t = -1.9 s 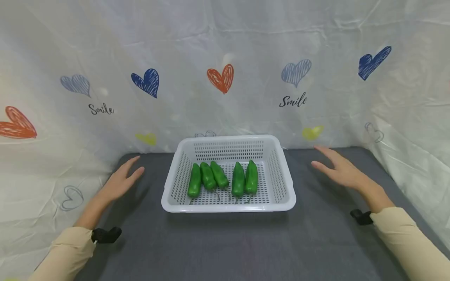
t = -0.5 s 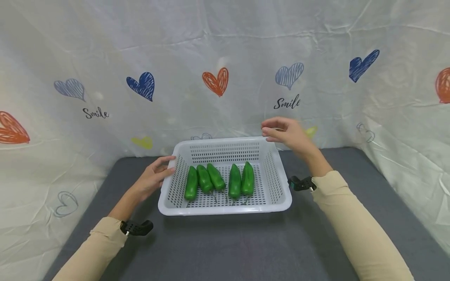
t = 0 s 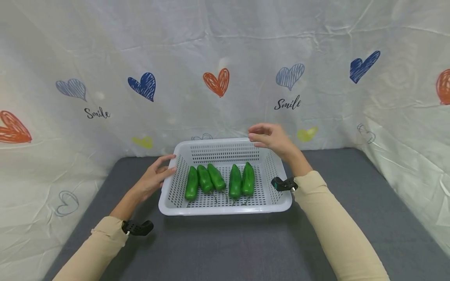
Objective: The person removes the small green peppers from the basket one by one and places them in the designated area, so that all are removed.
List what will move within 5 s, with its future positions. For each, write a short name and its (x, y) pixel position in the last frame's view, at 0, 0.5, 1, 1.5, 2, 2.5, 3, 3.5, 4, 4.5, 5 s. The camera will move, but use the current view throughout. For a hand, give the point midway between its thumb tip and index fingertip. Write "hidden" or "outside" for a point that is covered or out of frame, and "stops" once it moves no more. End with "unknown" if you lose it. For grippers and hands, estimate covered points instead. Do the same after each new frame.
small green pepper: (248, 180) (248, 180) (248, 180) (248, 180) (248, 180) (248, 180) (247, 182) (246, 183) (245, 181) (243, 177) (238, 170)
right hand: (248, 134) (237, 143) (233, 148) (233, 153) (234, 158) (236, 162) (237, 165) (235, 170) (234, 166) (232, 160) (229, 153)

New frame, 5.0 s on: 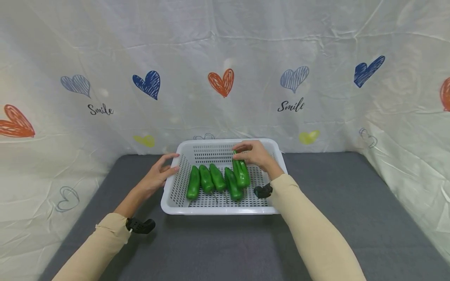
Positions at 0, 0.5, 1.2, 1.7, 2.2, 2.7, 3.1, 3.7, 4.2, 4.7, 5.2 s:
small green pepper: (240, 170) (246, 162) (263, 159) (276, 161) (286, 159) (295, 158) (297, 160) (294, 165) (292, 168) stops
right hand: (231, 153) (237, 143) (253, 139) (267, 141) (280, 139) (290, 139) (293, 142) (289, 148) (287, 152) (285, 154) (286, 156)

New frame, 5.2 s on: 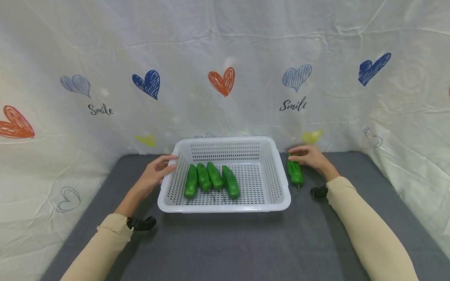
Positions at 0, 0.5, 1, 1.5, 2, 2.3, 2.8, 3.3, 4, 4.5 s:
right hand: (288, 155) (290, 157) (296, 153) (296, 145) (286, 139) (275, 136) (254, 129) (240, 132) (225, 141) (222, 149)

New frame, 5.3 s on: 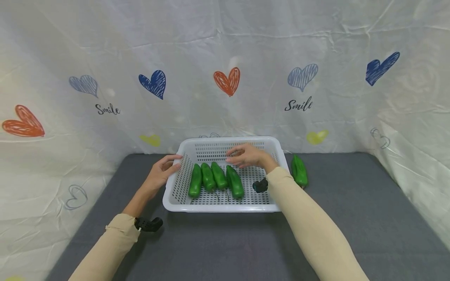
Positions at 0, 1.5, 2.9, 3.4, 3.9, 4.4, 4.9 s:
small green pepper: (235, 183) (235, 183) (233, 172) (235, 164) (238, 158) (243, 154) (251, 151)
right hand: (225, 159) (224, 171) (225, 157) (228, 149) (232, 141) (237, 136) (244, 133)

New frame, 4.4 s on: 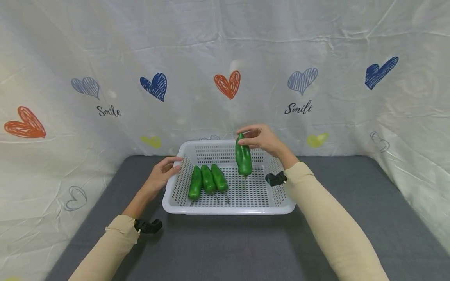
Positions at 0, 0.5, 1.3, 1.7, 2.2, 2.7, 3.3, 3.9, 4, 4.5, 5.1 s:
small green pepper: (243, 156) (251, 153) (270, 153) (282, 152) (301, 154) (313, 163) (317, 172) (315, 174) stops
right hand: (237, 138) (244, 135) (264, 134) (277, 132) (298, 134) (310, 144) (314, 154) (312, 156) (311, 157) (310, 158) (308, 160)

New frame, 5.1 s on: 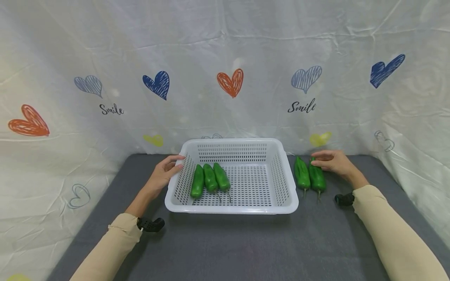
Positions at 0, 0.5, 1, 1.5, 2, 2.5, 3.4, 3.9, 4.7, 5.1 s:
right hand: (311, 159) (313, 160) (317, 159) (321, 155) (312, 151) (297, 144) (259, 131) (244, 132) (224, 140) (221, 146)

